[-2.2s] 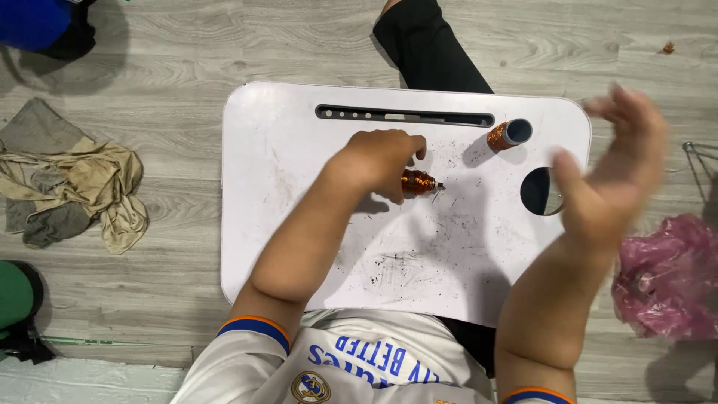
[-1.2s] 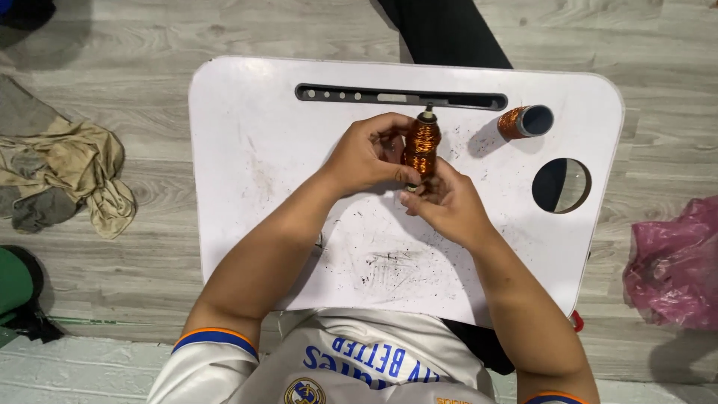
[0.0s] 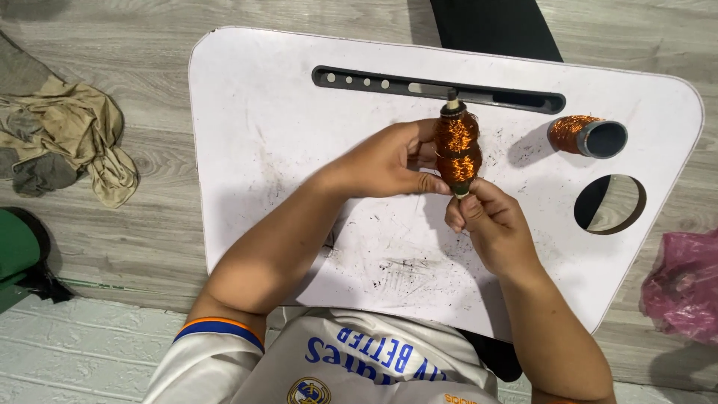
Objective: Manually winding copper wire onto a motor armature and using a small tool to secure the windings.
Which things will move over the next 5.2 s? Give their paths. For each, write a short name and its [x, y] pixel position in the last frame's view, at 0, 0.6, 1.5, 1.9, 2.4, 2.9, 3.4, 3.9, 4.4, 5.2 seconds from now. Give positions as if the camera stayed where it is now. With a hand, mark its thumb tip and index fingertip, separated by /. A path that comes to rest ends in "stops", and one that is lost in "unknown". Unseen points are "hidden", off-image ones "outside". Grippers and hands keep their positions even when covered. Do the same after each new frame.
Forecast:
copper-wound motor armature: [458, 151] [454, 155] [450, 142] [456, 152] [460, 126] [456, 131] [466, 131] [466, 127] [470, 134] [473, 140]
left hand: [462, 197]/[461, 156] [444, 184]/[468, 146] [441, 162]/[472, 99] [432, 123]/[475, 111] [435, 112]/[466, 94] [442, 141]/[465, 102] [447, 148]/[472, 96] [449, 127]/[472, 90] [455, 149]/[478, 114] [457, 162]/[479, 120]
right hand: [470, 195]/[447, 196] [469, 185]/[446, 202] [465, 183]/[449, 191] [495, 183]/[475, 198] [493, 167]/[466, 163] [484, 173]/[476, 152] [516, 156]/[505, 137] [509, 155]/[506, 132] [516, 156]/[516, 139] [511, 157]/[519, 133]

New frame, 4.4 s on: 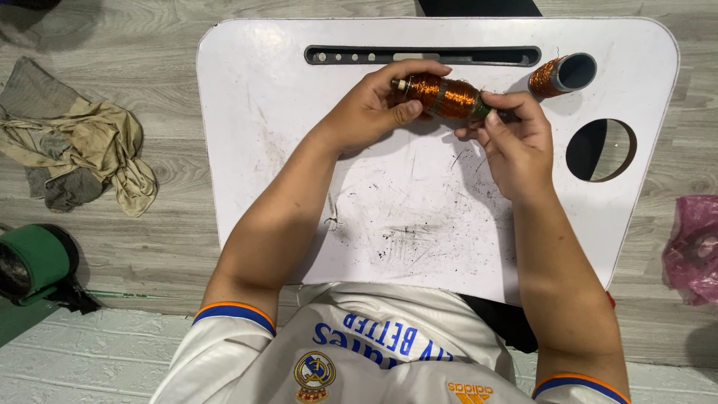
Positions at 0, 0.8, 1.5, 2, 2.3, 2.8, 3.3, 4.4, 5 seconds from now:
copper-wound motor armature: [442, 97] [445, 103] [446, 102] [445, 105] [446, 110] [448, 114] [442, 136] [479, 128] [506, 168]
left hand: [426, 107]/[443, 72] [429, 120]/[446, 79] [427, 118]/[445, 76] [428, 126]/[446, 80] [428, 129]/[447, 87] [429, 135]/[449, 77] [421, 155]/[446, 92] [432, 110]/[441, 94] [432, 113]/[443, 94]
right hand: [491, 117]/[489, 100] [486, 118]/[492, 94] [476, 126]/[490, 93] [472, 128]/[488, 103] [469, 132]/[487, 107] [468, 134]/[480, 95] [467, 162]/[471, 124] [470, 150]/[463, 118] [492, 203]/[475, 183]

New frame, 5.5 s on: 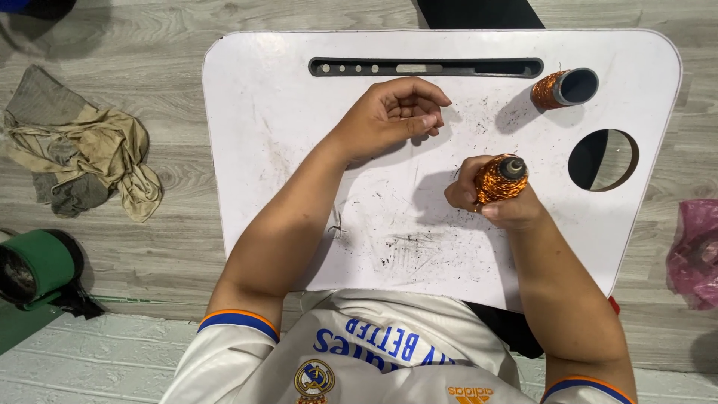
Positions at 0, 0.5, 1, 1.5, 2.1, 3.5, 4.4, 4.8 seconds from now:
copper-wound motor armature: [500, 181] [488, 169] [489, 138] [464, 135] [452, 146] [445, 189] [503, 282] [544, 279]
left hand: [433, 121]/[445, 102] [436, 117]/[447, 99] [436, 125]/[442, 106] [436, 144]/[453, 84] [427, 117]/[441, 107] [466, 227]/[470, 171] [538, 320]/[548, 282] [531, 350]/[608, 254]
right hand: [482, 214]/[472, 198] [476, 199]/[465, 184] [474, 168]/[464, 159] [443, 175]/[443, 147] [434, 185]/[426, 146] [517, 212]/[517, 196] [554, 335]/[591, 308] outside

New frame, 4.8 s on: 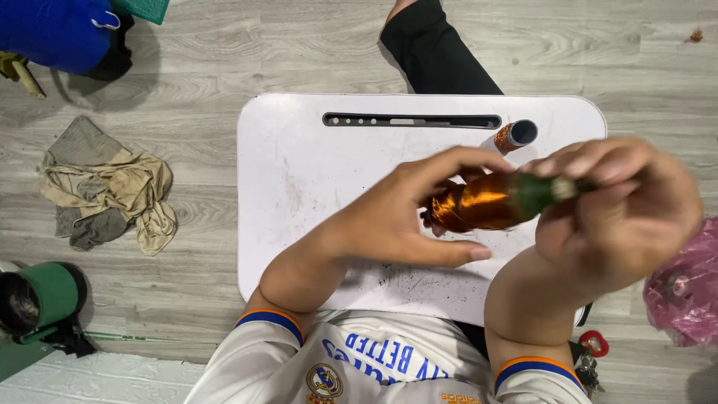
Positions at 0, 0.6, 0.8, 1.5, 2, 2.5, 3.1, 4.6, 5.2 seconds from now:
copper-wound motor armature: [477, 203] [535, 191] [541, 186] [531, 201] [528, 212] [529, 202] [537, 209] [543, 195] [408, 205]
left hand: [477, 256]/[501, 170] [463, 245]/[452, 233] [464, 234]/[455, 231] [445, 212]/[427, 203] [451, 217]/[432, 202] [457, 222]/[437, 204] [465, 257]/[442, 228] [479, 258]/[470, 215] [393, 178]/[438, 160]
right hand: [600, 194]/[603, 176] [626, 130]/[657, 114] [636, 127]/[662, 110] [696, 198]/[693, 173] outside/[692, 196] [707, 217]/[696, 179] [704, 198]/[674, 162] [674, 148]/[673, 125] [435, 138]/[435, 136]

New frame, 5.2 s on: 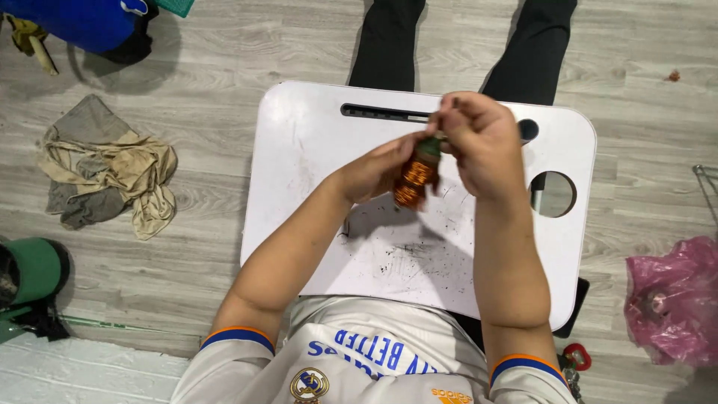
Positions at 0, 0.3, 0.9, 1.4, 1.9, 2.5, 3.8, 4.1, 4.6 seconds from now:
copper-wound motor armature: [417, 175] [388, 180] [388, 156] [403, 166] [429, 177] [413, 217] [407, 215] stops
left hand: [406, 143]/[448, 140] [389, 141]/[419, 162] [376, 148]/[397, 137] [353, 171]/[383, 168] [380, 166]/[403, 176] [378, 181]/[404, 197] [409, 233]/[414, 198] stops
right hand: [448, 107]/[448, 108] [420, 141]/[419, 126] [396, 187]/[411, 169] [450, 162]/[452, 167] [473, 187]/[467, 182] [456, 226]/[454, 223] [421, 225]/[426, 227] [425, 219]/[425, 226] [434, 232]/[438, 234]

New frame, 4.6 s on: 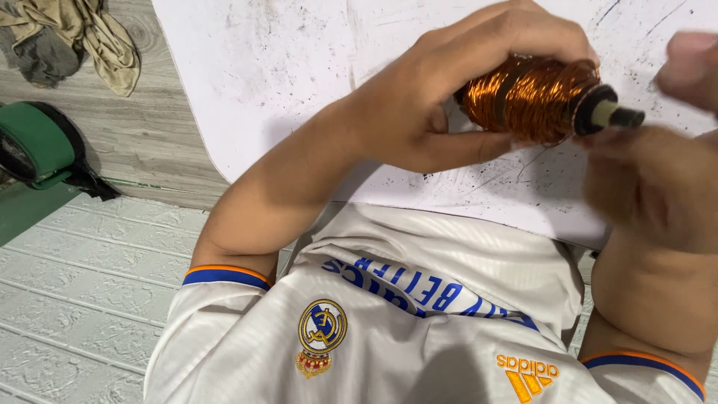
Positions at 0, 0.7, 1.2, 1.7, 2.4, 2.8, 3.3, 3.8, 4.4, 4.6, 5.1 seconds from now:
copper-wound motor armature: [523, 99] [520, 115] [514, 150] [508, 154] [504, 156] [501, 147] [505, 150] [501, 148] [476, 204] [469, 235] [471, 238]
left hand: [528, 141]/[575, 68] [514, 154]/[569, 88] [496, 176]/[563, 121] [498, 195]/[561, 123] [502, 202]/[559, 132] [506, 190]/[561, 119] [509, 207]/[575, 126] [512, 189]/[576, 147] [484, 247]/[511, 188] [473, 264]/[500, 203] [472, 263]/[500, 210]
right hand: [584, 114]/[599, 132] [561, 144]/[581, 163] [545, 187]/[587, 203] [561, 201]/[587, 209] [546, 214]/[569, 203] [552, 152]/[577, 173] [695, 165]/[660, 145] [711, 153]/[687, 175] [604, 316]/[603, 286] [556, 276]/[563, 244] [548, 250]/[541, 236]

